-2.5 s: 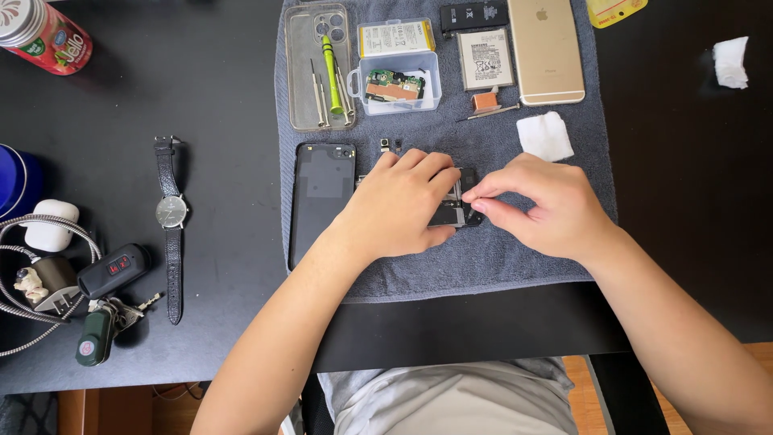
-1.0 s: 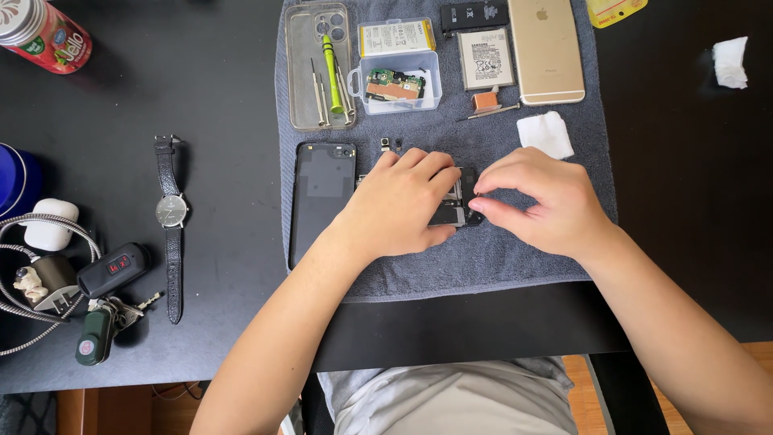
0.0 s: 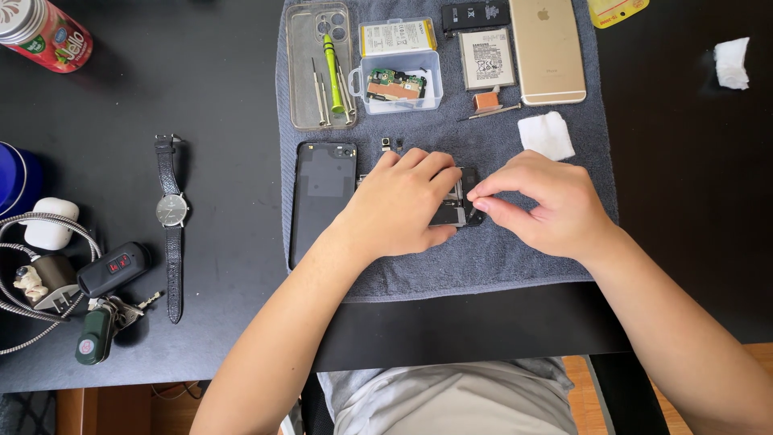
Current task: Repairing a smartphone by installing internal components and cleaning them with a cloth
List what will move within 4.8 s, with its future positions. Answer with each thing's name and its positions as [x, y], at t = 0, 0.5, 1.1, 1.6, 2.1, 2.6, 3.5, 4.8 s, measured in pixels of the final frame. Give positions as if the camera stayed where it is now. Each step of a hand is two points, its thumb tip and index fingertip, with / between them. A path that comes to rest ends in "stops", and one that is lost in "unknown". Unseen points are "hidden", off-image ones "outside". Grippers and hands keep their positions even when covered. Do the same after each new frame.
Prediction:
small silver precision screwdriver: [473, 204] [476, 203] [476, 203] [478, 203] [478, 202] [477, 198] [505, 173] [505, 171]
black plastic speaker cover: [471, 197] [471, 197] [471, 197] [471, 197] [471, 197] [471, 197] [471, 197] [472, 179]
left hand: [451, 233]/[453, 180] [451, 232]/[453, 180] [451, 233]/[453, 180] [450, 233]/[452, 180] [451, 233]/[453, 180] [450, 232]/[452, 180] [465, 230]/[466, 215] [469, 216]/[468, 216]
right hand: [478, 198]/[478, 196] [475, 202]/[479, 196] [480, 197]/[481, 196] [484, 198]/[484, 199] [480, 195]/[482, 189] [478, 193]/[488, 178] [515, 164]/[523, 149] [511, 163]/[515, 145]

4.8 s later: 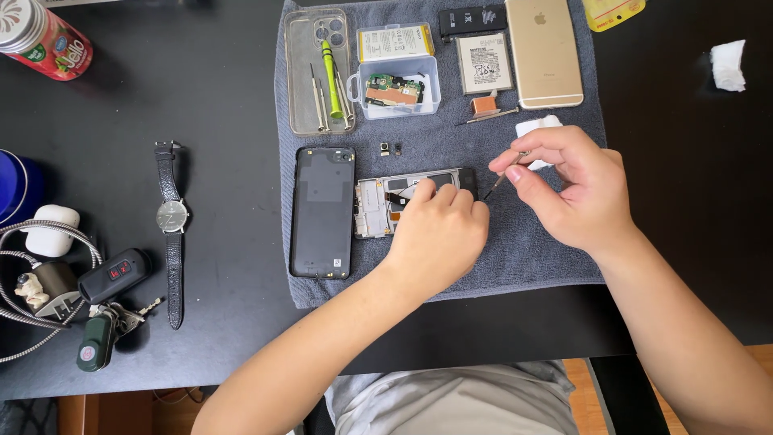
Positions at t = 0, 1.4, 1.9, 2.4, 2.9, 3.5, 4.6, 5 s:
small silver precision screwdriver: [502, 176] [498, 178] [527, 176] hidden hidden hidden [528, 194] [525, 196]
black plastic speaker cover: [469, 186] [482, 192] [477, 209] [473, 208] [477, 204] [477, 205] [488, 199] [478, 202]
left hand: [468, 220]/[467, 220] [461, 220]/[463, 229] [442, 218]/[447, 208] [433, 207]/[444, 205] [442, 202]/[451, 201] [435, 191]/[444, 195] [442, 198]/[448, 208] [435, 200]/[447, 202]
right hand: [509, 168]/[513, 150] [506, 169]/[513, 150] [519, 190]/[503, 176] [497, 218]/[488, 201] [498, 206]/[497, 197] [496, 212]/[512, 205] [501, 207]/[490, 188] [497, 211]/[487, 191]

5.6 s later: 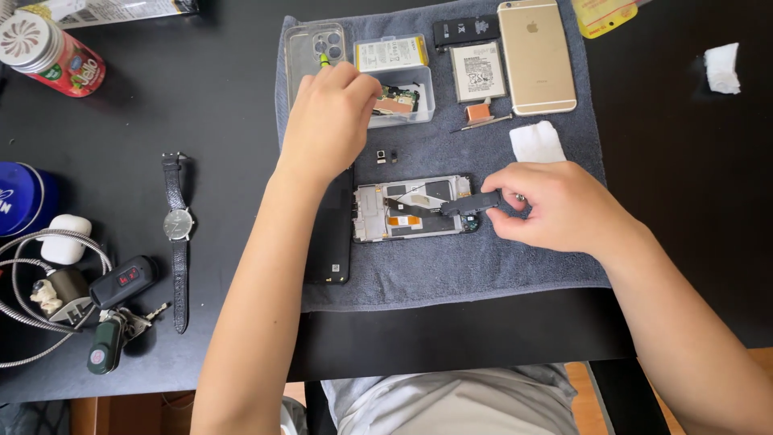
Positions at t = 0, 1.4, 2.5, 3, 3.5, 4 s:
small silver precision screwdriver: [519, 198] [532, 181] [516, 191] [512, 193] [509, 196] [505, 199]
black plastic speaker cover: [471, 204] [377, 99] [385, 90] stops
left hand: [365, 95]/[372, 97] [353, 111]/[351, 110] [454, 200]/[455, 199] [452, 212]/[452, 212] [451, 209]/[458, 211] [449, 212]/[461, 208]
right hand: [496, 214]/[490, 199] [497, 185]/[494, 178] [487, 204]/[485, 189] [483, 233]/[478, 183] stops

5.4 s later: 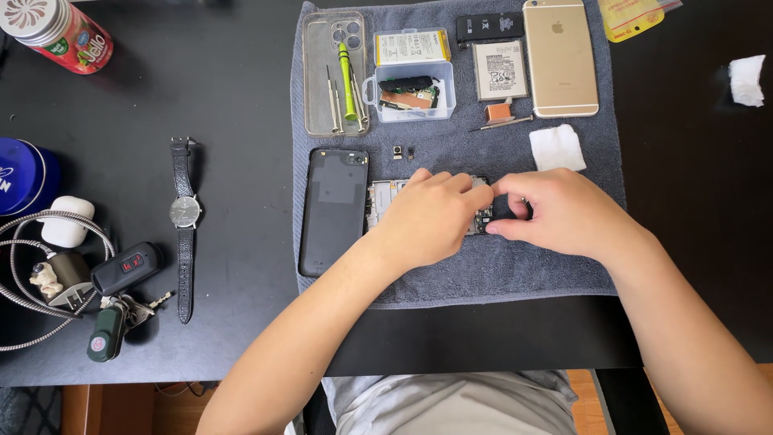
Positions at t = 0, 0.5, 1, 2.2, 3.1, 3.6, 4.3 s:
right hand: [505, 228]/[498, 201] [503, 225]/[493, 205] [503, 224]/[492, 205] [502, 225]/[498, 208] [502, 232]/[492, 201] [500, 227]/[497, 207] [497, 198]/[484, 194]

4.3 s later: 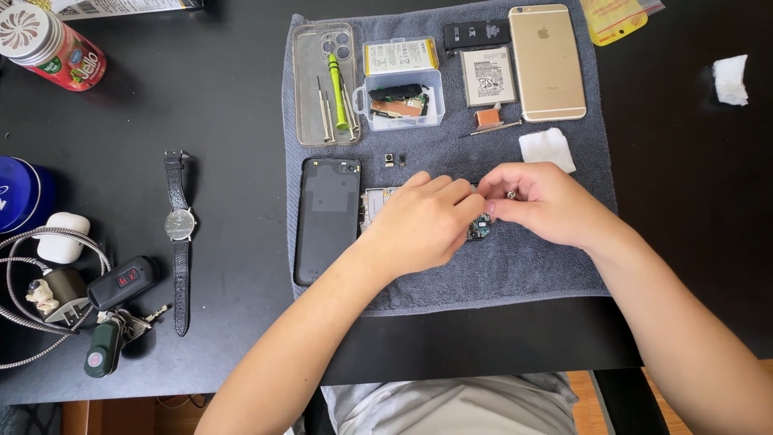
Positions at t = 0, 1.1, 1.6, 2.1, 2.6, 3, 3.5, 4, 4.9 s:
small silver precision screwdriver: [512, 195] [514, 189] [511, 190] [510, 187] [524, 177] [542, 158] [475, 89] [483, 122] [465, 158]
small green charging circuit board: [482, 222] [484, 222] [485, 223] [484, 222] [483, 201] [488, 172] [428, 104] [419, 105] [419, 105]
left hand: [461, 220]/[470, 214] [466, 220]/[481, 215] [468, 224]/[484, 216] [469, 222]/[485, 215] [462, 225]/[478, 218] [454, 215]/[468, 210] [445, 208]/[446, 207] [443, 213]/[437, 179] [440, 256]/[445, 188]
right hand: [488, 203]/[475, 199] [488, 204]/[480, 193] [482, 206]/[477, 191] [477, 202]/[478, 190] [495, 194]/[486, 186] [512, 178]/[512, 168] [442, 109]/[445, 106] [482, 136]/[460, 86] [503, 154]/[483, 148]

